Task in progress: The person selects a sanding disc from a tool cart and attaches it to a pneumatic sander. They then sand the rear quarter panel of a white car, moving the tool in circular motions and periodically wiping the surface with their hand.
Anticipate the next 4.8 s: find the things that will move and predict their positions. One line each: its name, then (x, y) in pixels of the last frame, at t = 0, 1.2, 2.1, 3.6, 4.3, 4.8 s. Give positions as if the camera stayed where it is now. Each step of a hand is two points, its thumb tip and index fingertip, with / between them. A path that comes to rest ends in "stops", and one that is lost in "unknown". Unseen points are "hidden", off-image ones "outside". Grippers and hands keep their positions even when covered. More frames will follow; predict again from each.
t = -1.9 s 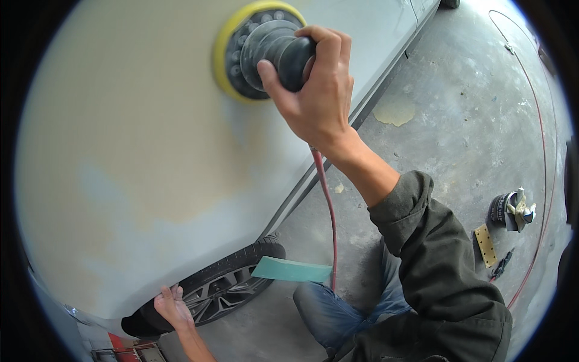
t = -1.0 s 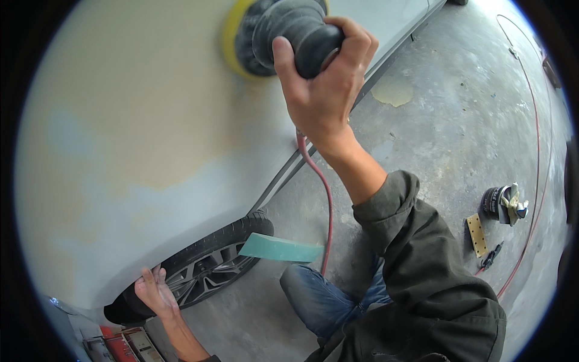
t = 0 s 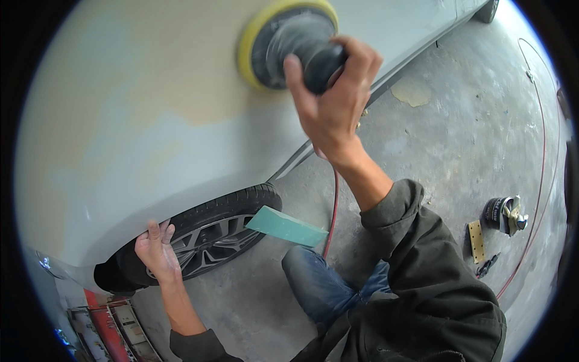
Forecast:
pneumatic orbital sander with yellow pad: (295, 49) (192, 56) (377, 205) outside (357, 117) (344, 177)
red air hose: (336, 204) (305, 247) (349, 252) (342, 133) (339, 224) (289, 268)
left hand: (148, 222)/(154, 214) (150, 214)/(159, 207) (299, 109)/(324, 64) (356, 142)/(338, 122) (329, 195)/(328, 181) (341, 206)/(337, 193)
right hand: (288, 67)/(333, 38) (194, 69)/(238, 9) (372, 226)/(402, 197) outside (364, 127)/(376, 96) (365, 173)/(339, 166)

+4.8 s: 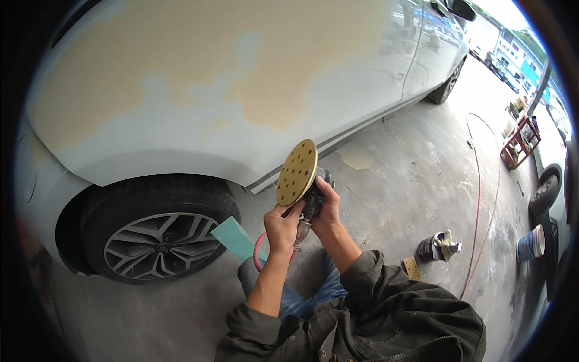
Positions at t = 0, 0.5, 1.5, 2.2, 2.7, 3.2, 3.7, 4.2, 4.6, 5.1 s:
pneumatic orbital sander with yellow pad: (306, 181) (312, 163) (256, 9) outside (370, 1) (372, 16) outside outside (386, 9) (381, 18)
red air hose: (258, 248) (294, 248) (366, 143) (336, 153) (355, 116) (362, 125) (378, 115) (354, 136) (362, 109) (354, 123)
left hand: (301, 202)/(299, 196) (289, 219)/(299, 216) (347, 100)/(345, 102) (323, 127)/(322, 125) (362, 127)/(358, 124) (370, 137)/(363, 134) (388, 129)/(379, 125) (361, 139)/(357, 134) (366, 130)/(360, 125) (358, 143)/(353, 141)
right hand: (320, 176)/(304, 174) (315, 166)/(328, 157) (253, 30)/(240, 8) (236, 17)/outside (366, 7)/outside (370, 24)/(383, 13) (363, 8)/outside (313, 14)/outside (386, 8)/(401, 6) (381, 20)/(396, 16)

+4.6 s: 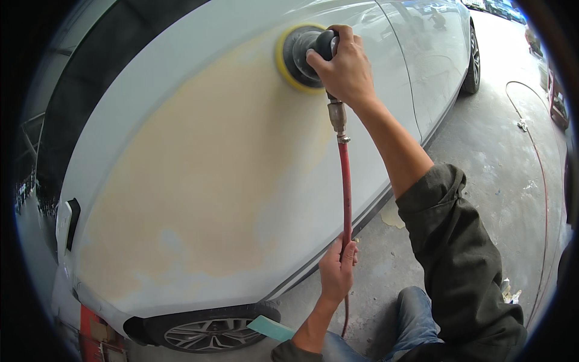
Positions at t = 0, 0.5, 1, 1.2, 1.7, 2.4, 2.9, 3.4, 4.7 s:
pneumatic orbital sander with yellow pad: (309, 56) (310, 75) (304, 100) (323, 139) (344, 156) (332, 124) (341, 149) (306, 91) (215, 104)
red air hose: (347, 213) (348, 225) (360, 237) (358, 256) (363, 264) (363, 247) (363, 259) (366, 231) (348, 231)
left hand: (353, 244)/(350, 232) (351, 255)/(351, 246) (365, 265)/(365, 256) (364, 280)/(364, 273) (366, 285)/(366, 279) (367, 275)/(366, 267) (367, 282)/(368, 276) (369, 261)/(369, 253) (355, 270)/(357, 255)
right hand: (306, 55)/(328, 31) (312, 79)/(330, 54) (306, 110)/(322, 82) (324, 156)/(340, 130) (342, 167)/(359, 145) (332, 139)/(352, 115) (340, 164)/(359, 141) (309, 101)/(329, 70) (217, 116)/(236, 72)

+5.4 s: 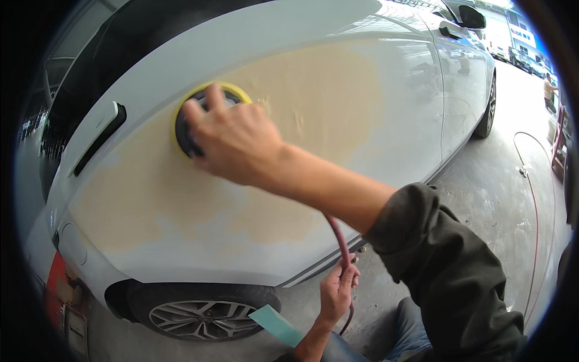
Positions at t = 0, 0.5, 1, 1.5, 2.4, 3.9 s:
pneumatic orbital sander with yellow pad: (211, 120) (302, 85) (320, 91) (259, 148) (323, 125) (367, 148)
red air hose: (344, 248) (359, 228) (347, 237) (322, 271) (343, 254) (345, 267)
left hand: (351, 268)/(355, 259) (362, 257)/(363, 249) (345, 265)/(345, 257) (323, 281)/(331, 285) (342, 271)/(346, 281) (342, 282)/(342, 292)
right hand: (202, 153)/(204, 115) (301, 96)/(320, 66) (317, 97)/(338, 73) (242, 186)/(241, 151) (312, 148)/(325, 120) (360, 160)/(377, 144)

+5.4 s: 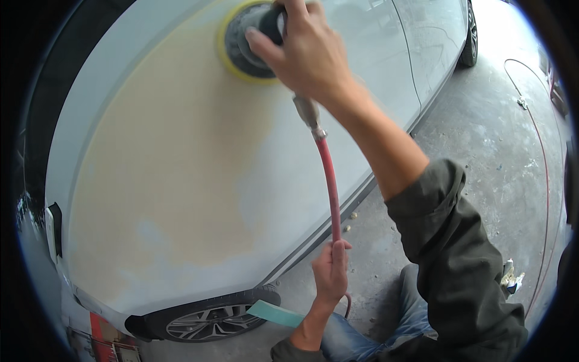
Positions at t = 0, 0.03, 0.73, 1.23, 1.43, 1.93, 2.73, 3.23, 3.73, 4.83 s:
pneumatic orbital sander with yellow pad: (259, 38) (260, 52) (222, 148) (276, 65) (197, 99) (217, 58) (122, 215) (196, 59) (144, 119) (154, 199)
red air hose: (335, 208) (335, 216) (314, 265) (332, 227) (327, 236) (346, 206) (339, 209) (335, 212) (313, 242) (270, 277)
left hand: (338, 246)/(348, 253) (338, 247)/(348, 253) (317, 281)/(329, 287) (334, 258)/(345, 264) (333, 260)/(347, 265) (351, 239)/(364, 245) (276, 288)/(293, 287) (338, 250)/(353, 255) (321, 256)/(337, 258) (268, 298)/(279, 304)
right hand: (250, 50)/(276, 15) (254, 54)/(280, 20) (217, 179)/(221, 143) (269, 72)/(298, 41) (194, 130)/(201, 84) (213, 73)/(232, 29) (120, 251)/(105, 239) (193, 70)/(210, 26) (133, 166)/(122, 123) (160, 234)/(144, 206)

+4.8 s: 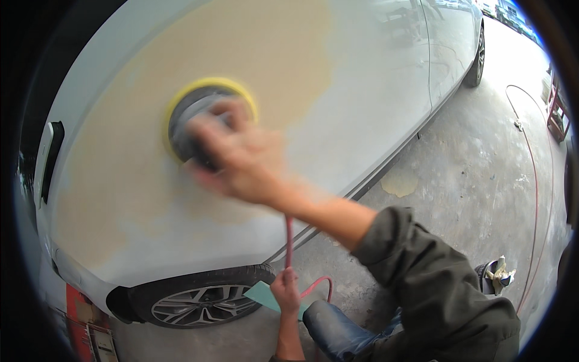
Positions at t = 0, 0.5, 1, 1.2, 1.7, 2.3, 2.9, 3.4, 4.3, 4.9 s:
pneumatic orbital sander with yellow pad: (209, 124) (178, 171) (240, 143) (176, 181) (211, 98) (262, 38) (214, 37) (310, 57) (428, 167) (402, 218)
red air hose: (289, 248) (264, 282) (285, 261) (282, 280) (306, 243) (337, 206) (333, 202) (392, 208) (410, 235) (388, 260)
left hand: (286, 269)/(295, 279) (266, 290)/(277, 300) (279, 285)/(288, 295) (283, 286)/(294, 298) (310, 266)/(323, 276) (336, 241)/(347, 249) (340, 227)/(354, 235) (276, 250)/(283, 243) (320, 57)/(329, 10) (191, 170)/(192, 117)
right hand: (201, 167)/(197, 127) (168, 215)/(156, 185) (231, 172)/(242, 144) (176, 224)/(158, 196) (197, 137)/(201, 94) (257, 50)/(279, 15) (192, 66)/(199, 25) (300, 81)/(317, 50) (427, 187)/(449, 158) (405, 238)/(416, 206)

